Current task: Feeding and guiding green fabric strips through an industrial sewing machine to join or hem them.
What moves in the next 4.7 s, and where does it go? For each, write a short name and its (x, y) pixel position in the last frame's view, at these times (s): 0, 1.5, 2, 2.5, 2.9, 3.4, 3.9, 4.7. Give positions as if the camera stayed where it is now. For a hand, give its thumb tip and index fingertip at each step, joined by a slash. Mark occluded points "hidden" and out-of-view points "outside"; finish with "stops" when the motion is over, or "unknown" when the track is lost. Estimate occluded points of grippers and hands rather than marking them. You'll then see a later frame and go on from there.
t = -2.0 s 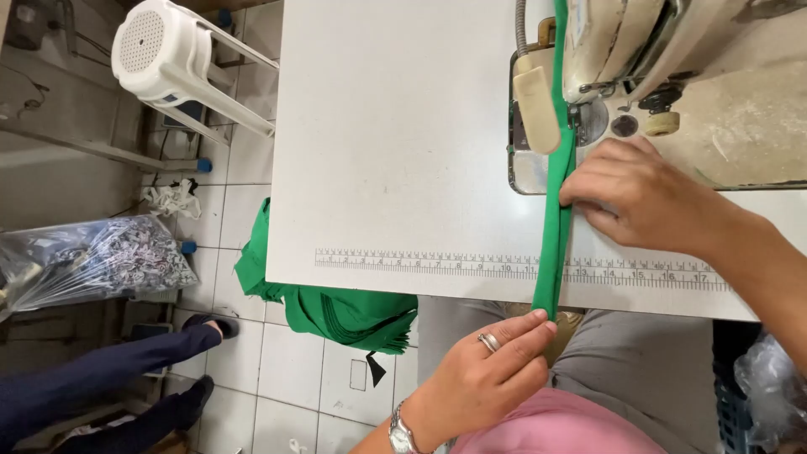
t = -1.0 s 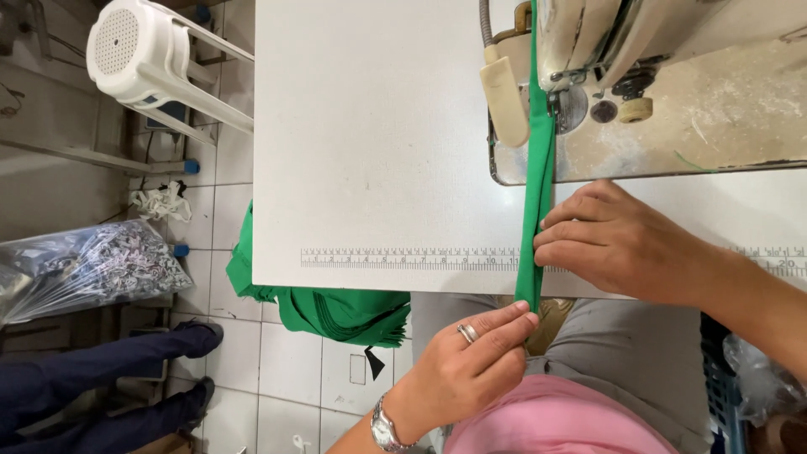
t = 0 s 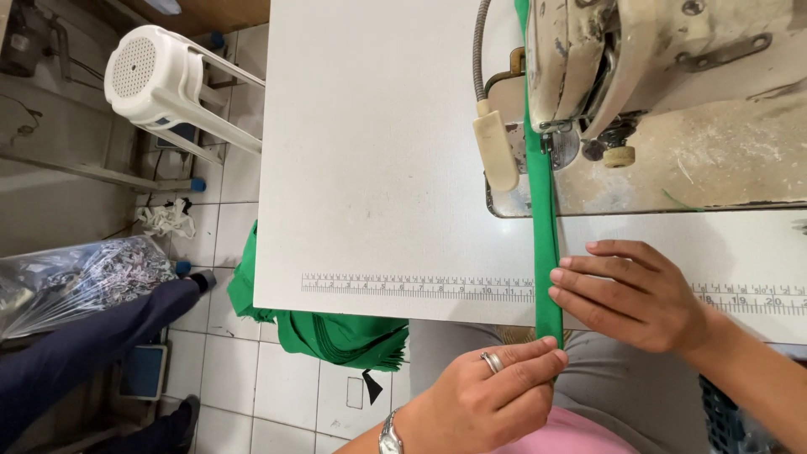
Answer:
green fabric strip: (542, 202) (548, 222) (544, 226) (545, 227) (546, 228) (547, 233) (546, 233) (543, 227)
left hand: (555, 384)/(538, 391) (536, 193)/(558, 201) (546, 192)/(530, 201) (543, 197)/(538, 203) (539, 195)/(541, 201) (549, 196)/(549, 208) (545, 204)/(562, 202) (546, 198)/(553, 188)
right hand: (562, 299)/(551, 293) (561, 285)/(557, 287) (563, 286)/(554, 289) (553, 284)/(553, 290) (551, 290)/(550, 290) (557, 294)/(554, 293) (560, 290)/(554, 289) (551, 295)/(547, 292)

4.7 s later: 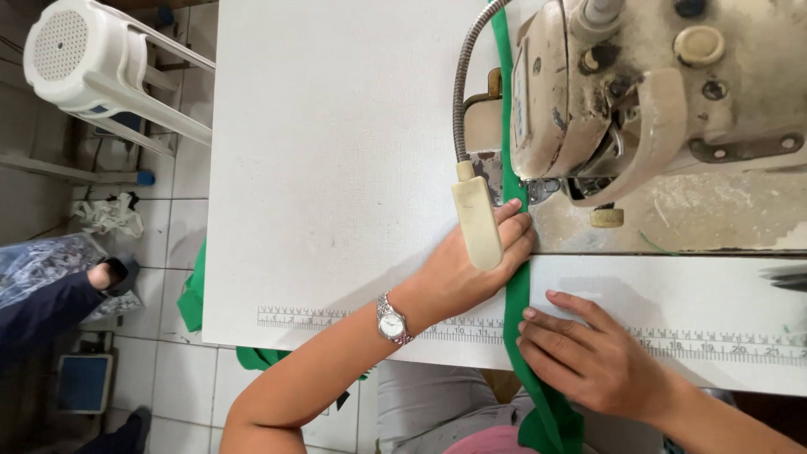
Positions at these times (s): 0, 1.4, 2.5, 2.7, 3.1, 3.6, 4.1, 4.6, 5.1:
green fabric strip: (518, 275) (519, 257) (518, 234) (518, 217) (513, 188) (515, 189) (505, 253) (509, 289) (511, 295)
left hand: (522, 242)/(530, 232) (529, 243)/(529, 219) (523, 225)/(529, 209) (526, 216)/(524, 199) (528, 197)/(511, 169) (517, 201)/(507, 152) (491, 399)/(476, 365) (469, 434)/(462, 427) (481, 435)/(466, 416)
right hand: (526, 351)/(521, 347) (527, 310)/(520, 306) (527, 270)/(526, 268) (531, 257)/(527, 257) (537, 225)/(526, 227) (536, 207)/(526, 208) (534, 301)/(518, 259) (520, 446)/(510, 442) (527, 444)/(519, 433)

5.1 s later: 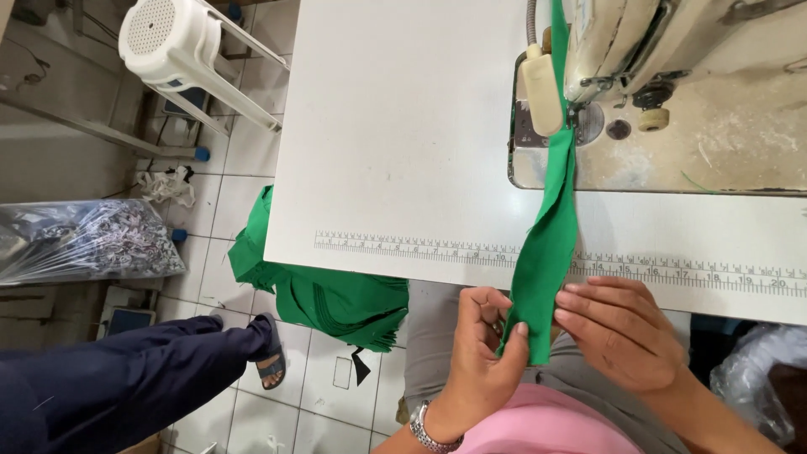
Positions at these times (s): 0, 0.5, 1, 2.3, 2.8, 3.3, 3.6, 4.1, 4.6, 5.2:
green fabric strip: (559, 195) (557, 191) (550, 214) (531, 174) (531, 174) (542, 186) (564, 177) (568, 155) (567, 149) (566, 141)
left hand: (520, 325)/(507, 309) (511, 315)/(513, 308) (516, 294)/(513, 288) (481, 285)/(485, 272) (485, 287)/(490, 273) (528, 321)/(526, 282) (524, 234)/(547, 227) (564, 209)/(550, 217) (559, 208)/(562, 221) (545, 225)/(547, 237)
right hand: (564, 323)/(558, 311) (556, 326)/(548, 322) (540, 319)/(539, 323) (507, 274)/(506, 274) (502, 264)/(502, 271) (544, 273)/(528, 276) (573, 283)/(559, 286) (574, 287)/(566, 289) stops

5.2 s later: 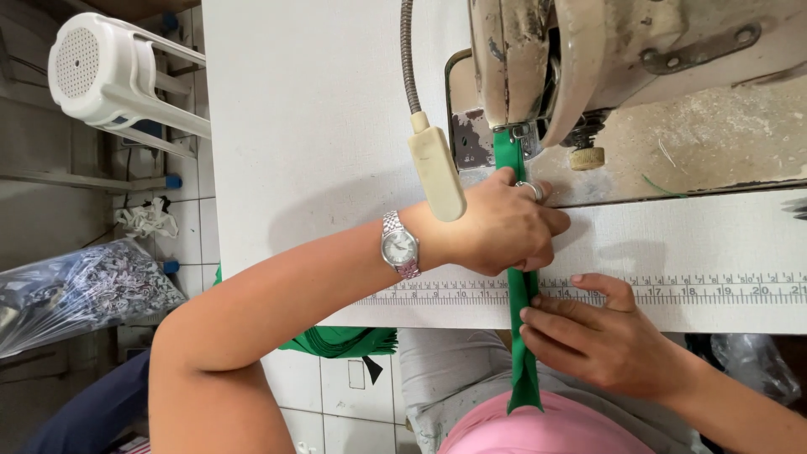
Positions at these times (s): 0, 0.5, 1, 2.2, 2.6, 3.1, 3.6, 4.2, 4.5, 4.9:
green fabric strip: (509, 161) (509, 158) (508, 158) (519, 234) (518, 228) (519, 229) (513, 197) (492, 139) (484, 126) (490, 137)
left hand: (503, 252)/(506, 269) (528, 251)/(543, 256) (539, 245)/(544, 254) (502, 193)/(517, 209) (515, 187)/(507, 185) (525, 180)/(526, 184) (525, 213)/(517, 181) (515, 206)/(515, 185) (511, 187)/(507, 177) (510, 206)/(502, 191)
right hand: (534, 333)/(529, 338) (529, 338)/(530, 338) (535, 336)/(528, 337) (541, 337)/(531, 335) (541, 336)/(533, 338) (543, 336)/(534, 336) (536, 340)/(526, 334) (503, 342)/(493, 333) (517, 317)/(495, 310) (514, 312)/(502, 307)

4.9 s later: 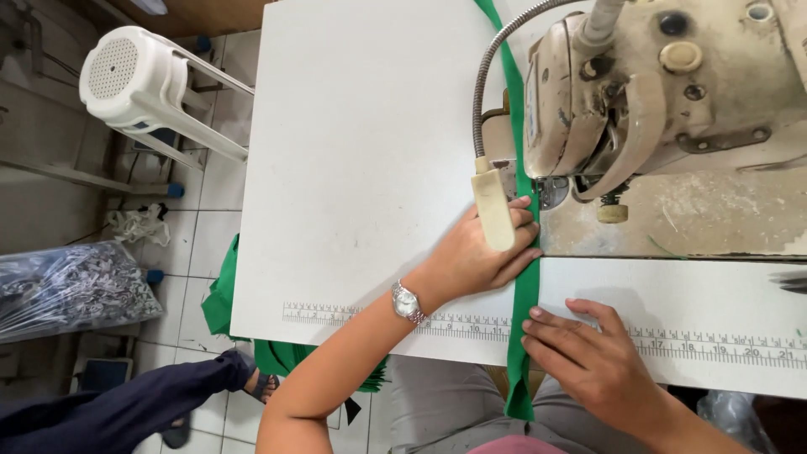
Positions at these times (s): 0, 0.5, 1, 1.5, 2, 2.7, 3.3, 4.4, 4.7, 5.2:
green fabric strip: (526, 187) (526, 179) (531, 176) (529, 182) (527, 172) (526, 162) (524, 152) (527, 187) stops
left hand: (540, 249)/(532, 235) (547, 239)/(544, 224) (547, 230)/(541, 214) (546, 250)/(544, 226) (543, 235)/(548, 228) (542, 224)/(546, 222) (535, 210)/(528, 208) (519, 274)/(515, 259) (504, 270)/(503, 259) (505, 278)/(517, 270)
right hand: (536, 349)/(524, 343) (542, 340)/(529, 331) (544, 308)/(531, 305) (550, 309)/(537, 305) (543, 275)/(538, 274) (543, 251)/(540, 254) (546, 226)/(543, 229) (542, 271)/(528, 267) (531, 270)/(518, 264) (544, 263)/(533, 269)

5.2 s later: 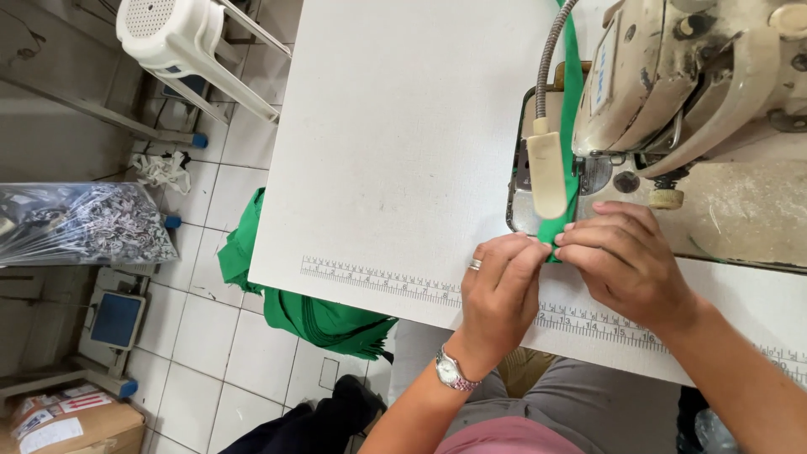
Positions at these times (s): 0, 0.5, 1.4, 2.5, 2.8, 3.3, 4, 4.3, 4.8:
green fabric strip: (570, 164) (568, 166) (569, 163) (569, 157) (566, 157) (565, 154) (563, 152) (565, 151) (566, 143)
left hand: (531, 254)/(545, 248) (550, 251)/(556, 244) (571, 264)/(571, 254) (570, 216)/(570, 237) (571, 233)/(556, 239) (556, 241)/(560, 253) (559, 233)/(561, 240) (574, 224)/(576, 228) (561, 232)/(569, 218)
right hand: (573, 245)/(560, 250) (574, 244)/(568, 250) (589, 253)/(579, 254) (568, 276)/(565, 279) (563, 280)/(563, 281) (563, 280)/(559, 277) (555, 276)/(556, 277) (559, 274)/(556, 265) (582, 231)/(578, 229)

